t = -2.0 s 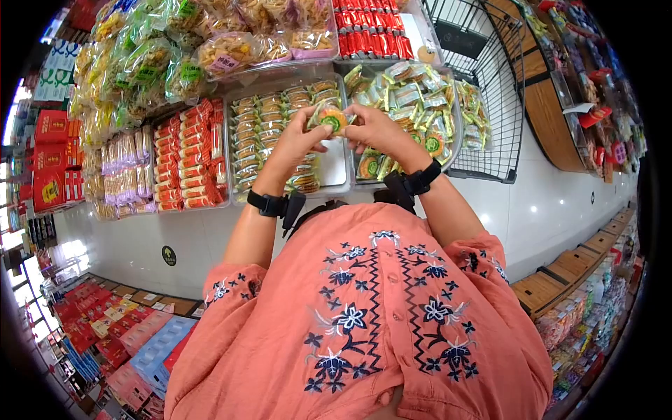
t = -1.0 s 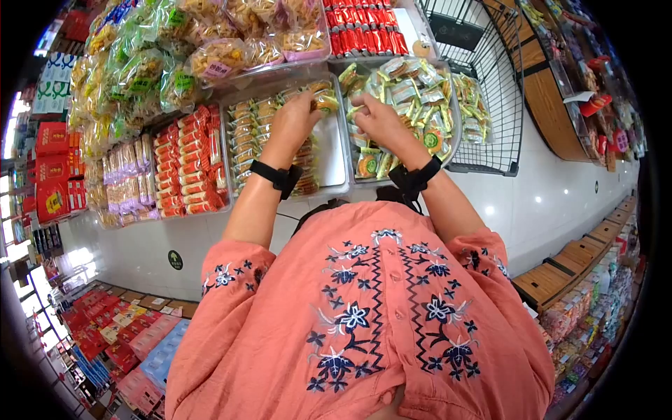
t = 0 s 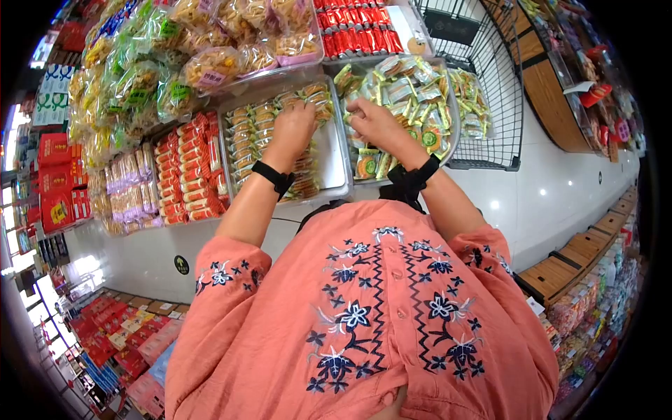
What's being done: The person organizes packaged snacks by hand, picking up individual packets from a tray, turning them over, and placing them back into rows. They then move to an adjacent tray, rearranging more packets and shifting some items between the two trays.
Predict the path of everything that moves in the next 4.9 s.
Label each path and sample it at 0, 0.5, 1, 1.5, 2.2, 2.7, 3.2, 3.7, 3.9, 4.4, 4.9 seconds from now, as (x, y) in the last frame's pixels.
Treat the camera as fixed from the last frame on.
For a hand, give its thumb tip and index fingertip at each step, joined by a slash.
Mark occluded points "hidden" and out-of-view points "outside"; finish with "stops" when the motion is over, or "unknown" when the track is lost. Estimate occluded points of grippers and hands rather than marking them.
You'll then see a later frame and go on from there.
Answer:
round cake packet with green label: hidden hidden hidden hidden (394, 71) (386, 75) (344, 113) (319, 110) (318, 112) (330, 121) (320, 124)
left hand: (315, 123)/(311, 114) (320, 123)/(317, 113) (319, 126)/(318, 108) (304, 133)/(295, 114) (311, 143)/(302, 129) (312, 146)/(303, 132) (346, 128)/(332, 95) (323, 119)/(331, 113) (321, 120)/(330, 115) (324, 125)/(323, 115) (312, 118)/(312, 111)
right hand: (349, 119)/(348, 111) (346, 121)/(344, 115) (399, 64)/(405, 58) (398, 62)/(404, 69) (401, 61)/(401, 70) (394, 70)/(393, 77) (361, 105)/(362, 111) (348, 104)/(339, 101) (343, 106)/(338, 107) (343, 114)/(343, 117) (330, 131)/(332, 124)

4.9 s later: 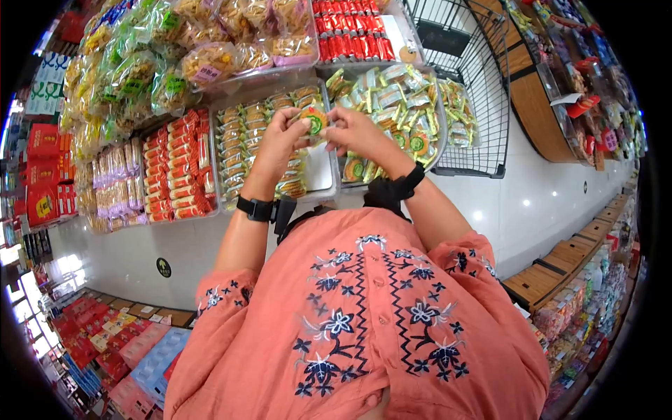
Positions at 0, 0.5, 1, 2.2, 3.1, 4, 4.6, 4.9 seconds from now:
round cake packet with green label: hidden hidden hidden hidden (404, 89) (307, 121) stops
left hand: (305, 117)/(304, 111) (288, 114)/(281, 105) (303, 142)/(301, 125) (312, 134)/(313, 121) (294, 138)/(281, 121) (306, 126)/(309, 130) (306, 121)/(305, 114) (302, 119)/(296, 107)
right hand: (321, 131)/(323, 124) (319, 128)/(319, 114) (315, 133)/(313, 123) (384, 91)/(388, 87) (407, 81)/(411, 88) (325, 110)/(323, 111) (330, 114)/(328, 117) (333, 123)/(331, 126)

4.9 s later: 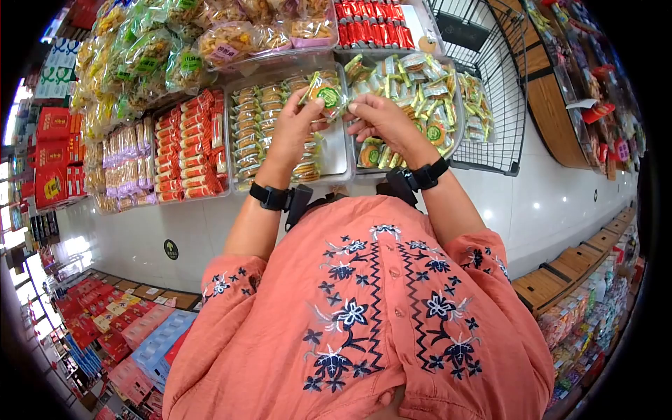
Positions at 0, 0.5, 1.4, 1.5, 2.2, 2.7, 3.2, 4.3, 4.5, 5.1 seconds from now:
round cake packet with green label: (328, 99) (330, 108) (334, 119) (335, 120) (335, 120) (334, 123) (334, 123) hidden hidden hidden
round cake packet with green label: hidden hidden hidden hidden hidden hidden (410, 105) (347, 96) (343, 98) (336, 130)
left hand: (320, 100)/(314, 88) (323, 109)/(319, 96) (328, 127)/(329, 114) (328, 129)/(326, 115) (327, 133)/(326, 121) (327, 130)/(326, 117) (322, 125)/(312, 110) (331, 90)/(335, 90) (331, 93)/(333, 89) (329, 139)/(329, 123)
right hand: (351, 105)/(349, 109) (353, 99)/(350, 93) (354, 114)/(352, 111) (355, 116)/(353, 113) (363, 112)/(360, 112) (390, 94)/(387, 91) (407, 110)/(411, 92) (363, 96)/(358, 101) (356, 103)/(352, 109) (356, 118)/(353, 119)

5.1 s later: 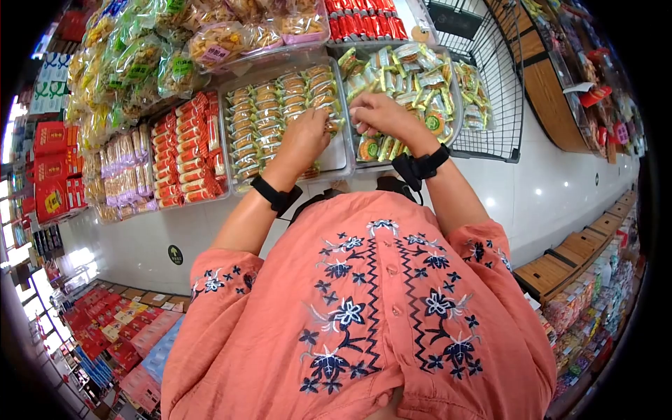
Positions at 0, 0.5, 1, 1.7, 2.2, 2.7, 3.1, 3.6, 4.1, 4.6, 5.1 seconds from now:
round cake packet with green label: hidden hidden hidden hidden (403, 117) (367, 91) (334, 91) (337, 106) (326, 125) (334, 137) (337, 139)
left hand: (327, 135)/(326, 118) (326, 128)/(324, 115) (326, 135)/(325, 121) (327, 138)/(325, 122) (331, 137)/(327, 122) (342, 103)/(344, 104) (331, 104)/(324, 95) (315, 101)/(316, 95) (324, 130)/(320, 117) (330, 146)/(326, 132) (330, 147)/(330, 132)
right hand: (352, 112)/(350, 113) (353, 116)/(351, 118) (344, 126)/(345, 126) (401, 106)/(403, 106) (403, 122)/(414, 121) (378, 94)/(379, 101) (359, 89)/(354, 97) (354, 99)/(343, 96) (351, 121)/(346, 116) (362, 128)/(357, 123) (399, 134)/(392, 129)

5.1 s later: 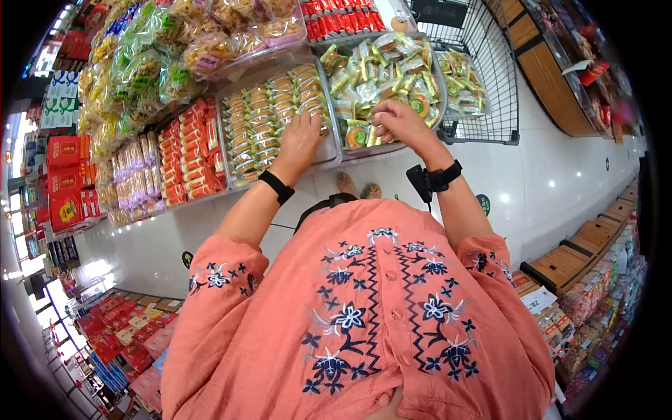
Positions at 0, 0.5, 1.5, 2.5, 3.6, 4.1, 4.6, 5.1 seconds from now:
round cake packet with green label: hidden hidden (397, 111) (332, 111) (322, 140) (324, 140) (324, 141) (321, 151)
left hand: (318, 138)/(316, 124) (322, 141)/(315, 125) (317, 162)/(306, 157) (322, 124)/(325, 116) (315, 148)/(310, 135) (313, 149)/(310, 137) (319, 149)/(311, 139) (316, 153)/(304, 142)
right hand: (377, 116)/(372, 114) (403, 119)/(401, 112) (405, 117)/(404, 114) (355, 107)/(352, 112) (354, 121)/(348, 123) (360, 123)/(355, 125) (404, 98)/(400, 95) (396, 87)/(391, 80)

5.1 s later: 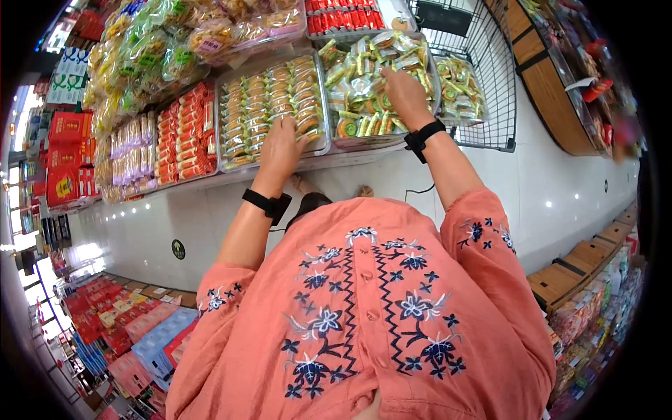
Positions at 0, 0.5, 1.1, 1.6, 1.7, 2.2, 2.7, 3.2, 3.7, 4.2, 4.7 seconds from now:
round cake packet with green label: hidden (389, 60) (325, 87) (295, 107) (300, 120) (298, 134) (303, 133) (314, 138) stops
left hand: (304, 139)/(293, 127) (299, 129)/(289, 125) (312, 99)/(317, 96) (286, 107)/(288, 102) (290, 119)/(287, 109) (289, 138)/(284, 124) (298, 141)/(294, 127) (312, 142)/(309, 131) (306, 145)/(301, 133) stops
right hand: (389, 81)/(385, 74) (392, 61)/(388, 55) (347, 90)/(343, 87) (327, 110)/(323, 109) (330, 118)/(323, 117) (313, 132)/(311, 137) (315, 131)/(314, 134) (329, 118)/(324, 118) (335, 124)/(328, 121) (324, 123)/(321, 118) (322, 127)/(320, 124)

